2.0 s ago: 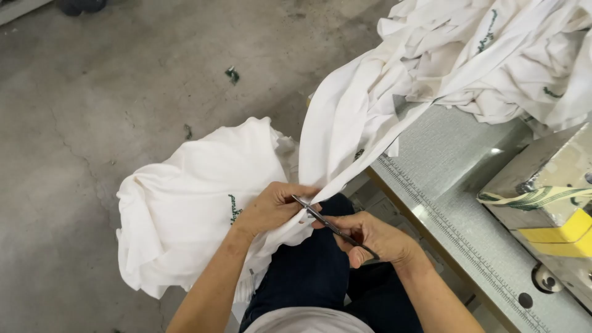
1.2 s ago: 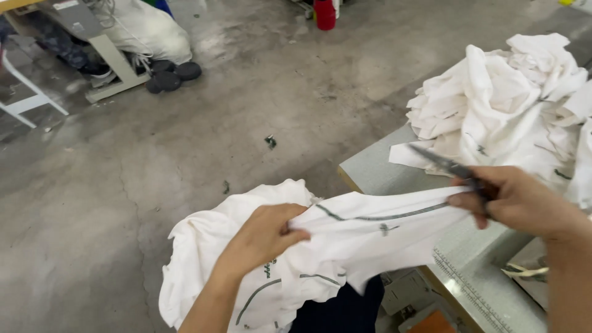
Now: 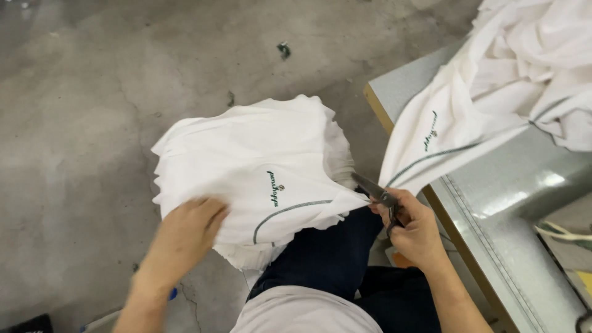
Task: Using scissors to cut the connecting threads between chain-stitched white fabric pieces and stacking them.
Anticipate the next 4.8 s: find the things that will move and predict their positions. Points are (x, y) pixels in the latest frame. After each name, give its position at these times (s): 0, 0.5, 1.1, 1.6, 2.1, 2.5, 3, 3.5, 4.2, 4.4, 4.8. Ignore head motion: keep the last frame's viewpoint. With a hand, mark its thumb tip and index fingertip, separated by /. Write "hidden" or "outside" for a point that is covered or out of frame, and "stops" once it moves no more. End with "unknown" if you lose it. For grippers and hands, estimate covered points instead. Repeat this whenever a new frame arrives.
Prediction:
black metal scissors: (382, 197) (410, 250) (376, 222) (403, 205) (525, 126) (450, 148) (352, 178) (356, 192) (362, 192) (364, 193) (370, 247)
white fabric piece with green logo: (250, 171) (263, 181) (271, 186) (90, 263) (90, 263) (90, 263) (90, 263) hidden hidden hidden hidden
white fabric piece with green logo: (444, 125) (443, 123) (443, 123) (437, 131) (361, 181) (386, 46) (199, 119) (247, 168) (248, 171) (243, 173) (247, 169)
left hand: (224, 217)/(217, 226) (362, 202)/(354, 210) (372, 198)/(377, 163) (374, 199)/(381, 190) (333, 167)/(331, 137) outside (144, 236)/(162, 224) (193, 173)/(168, 162) (269, 197)/(268, 175) (340, 209)/(342, 210) (332, 208)/(332, 213)
right hand: (381, 213)/(374, 197) (410, 283)/(394, 238) (382, 260)/(361, 210) (386, 232)/(385, 193) (508, 159)/(504, 155) (551, 62)/(556, 19) (350, 201)/(344, 190) (351, 212)/(351, 202) (356, 211)/(358, 199) (360, 218)/(366, 199) (395, 276)/(349, 235)

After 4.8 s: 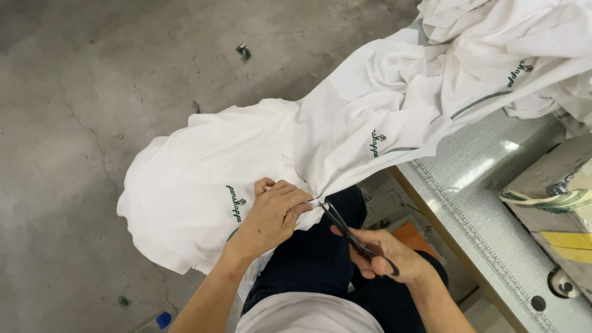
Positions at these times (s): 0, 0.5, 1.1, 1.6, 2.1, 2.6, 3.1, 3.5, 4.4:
black metal scissors: (352, 238) (337, 223) (432, 89) (466, 17) (333, 181) (350, 176) (352, 198) (353, 220) (347, 211)
white fabric piece with green logo: (213, 180) (217, 186) (201, 221) (201, 221) hidden hidden hidden hidden hidden
white fabric piece with green logo: (365, 111) (365, 111) (353, 133) outside (218, 187) (212, 190) (205, 191) (214, 181) (212, 182)
white fabric piece with green logo: (486, 74) (486, 74) hidden hidden (412, 115) stops
left hand: (310, 205)/(311, 210) (320, 210)/(315, 173) (291, 123)/(306, 116) outside (170, 277)/(175, 251) (345, 191)/(355, 194) (324, 192)/(324, 195) (322, 193)/(320, 188) (345, 190)/(345, 164)
right hand: (378, 263)/(331, 229) (359, 263)/(319, 215) (445, 129)/(431, 100) (445, 59)/(436, 50) (360, 202)/(342, 198) (367, 203)/(351, 179) unknown

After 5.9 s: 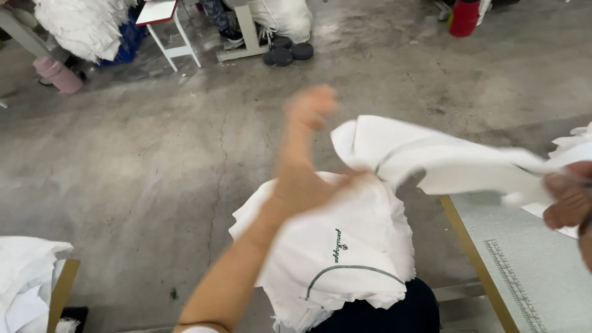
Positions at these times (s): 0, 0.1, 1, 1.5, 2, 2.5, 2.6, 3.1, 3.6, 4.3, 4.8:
black metal scissors: hidden (560, 175) outside (571, 184) (456, 267) outside outside outside (458, 308) (570, 238) outside
white fabric piece with green logo: (435, 162) (434, 178) (485, 188) (355, 126) (334, 222) (325, 226) (323, 225) (328, 220) (328, 220) (373, 194) (373, 194)
white fabric piece with green logo: hidden hidden hidden hidden (522, 215) (527, 213) (527, 213) (527, 213) (527, 213) (503, 224) (497, 173)
left hand: (368, 166)/(337, 105) (442, 233)/(424, 151) (390, 138)/(394, 134) (247, 118)/(254, 103) (290, 258)/(293, 254) (452, 268)/(449, 270) (448, 275)/(442, 275) (415, 287)/(413, 289) (414, 274)/(423, 270) (416, 248)/(433, 257) (422, 119)/(423, 108)
right hand: (552, 180)/(542, 187) (517, 196)/(525, 197) outside (538, 198)/(540, 189) (451, 286)/(446, 261) outside/(487, 318) outside/(484, 321) outside outside/(429, 302) (545, 269)/(561, 224) outside

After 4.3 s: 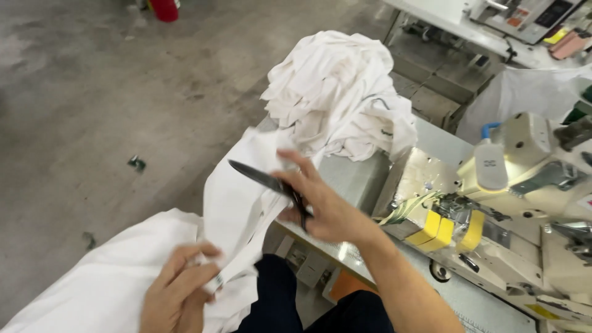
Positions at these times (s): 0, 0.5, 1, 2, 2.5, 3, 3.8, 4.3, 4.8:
black metal scissors: (279, 188) (345, 75) (230, 252) hidden hidden (242, 264) (260, 247) (265, 261) (270, 275)
white fabric piece with green logo: (245, 203) (222, 159) outside (105, 262) (105, 262) (162, 271) outside outside outside
left hand: (202, 280)/(219, 275) (116, 152)/(107, 141) outside (335, 22)/(326, 9) (359, 53)/(342, 63) (332, 37)/(318, 34) (250, 280)/(257, 276) (238, 288)/(244, 282) (237, 291)/(242, 278)
right hand: (285, 218)/(267, 184) (319, 97)/(324, 91) (240, 259)/(218, 247) unknown

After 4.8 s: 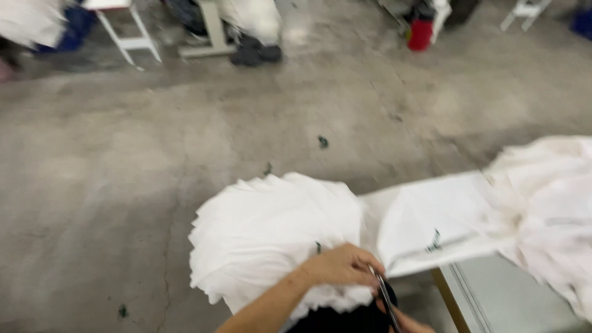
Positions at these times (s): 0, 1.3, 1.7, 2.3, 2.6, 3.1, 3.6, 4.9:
black metal scissors: (386, 298) (397, 299) (497, 206) (566, 173) (393, 248) (415, 265) (427, 304) (404, 269)
white fabric piece with green logo: (273, 240) (297, 231) (350, 258) (350, 258) (350, 258) hidden hidden hidden
white fabric piece with green logo: (435, 222) (435, 222) (409, 208) (375, 115) (272, 166) (275, 229) (270, 236) (269, 239)
white fabric piece with green logo: hidden hidden hidden hidden (464, 197) (443, 208) (427, 211) (427, 211)
left hand: (377, 281)/(384, 276) (380, 287)/(392, 271) (383, 194)/(386, 186) unknown
right hand: (386, 311)/(384, 309) outside/(386, 285) (491, 236)/(495, 213) (517, 150)/(532, 151) (419, 270)/(398, 242) (396, 273)/(398, 253) (448, 327)/(406, 295) (400, 294)/(383, 267)

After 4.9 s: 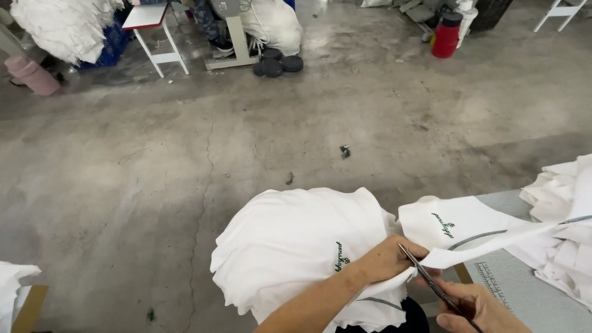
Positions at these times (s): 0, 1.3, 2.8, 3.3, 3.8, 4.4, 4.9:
black metal scissors: (435, 287) (564, 223) (435, 313) (512, 201) outside (424, 295) outside
white fabric piece with green logo: (296, 250) (324, 250) hidden hidden hidden hidden hidden
white fabric piece with green logo: (458, 227) (334, 141) (297, 244) (325, 257) (325, 257) hidden hidden
white fabric piece with green logo: outside outside outside (420, 222) (384, 140) (318, 243) (309, 241)
white fabric piece with green logo: hidden hidden outside outside (576, 232) (493, 245) (492, 248)
right hand: (431, 313)/(412, 284) (500, 231)/(506, 219) outside/(416, 294) (527, 248)/(518, 222) (553, 177)/(553, 187) (424, 311)/(418, 290) outside

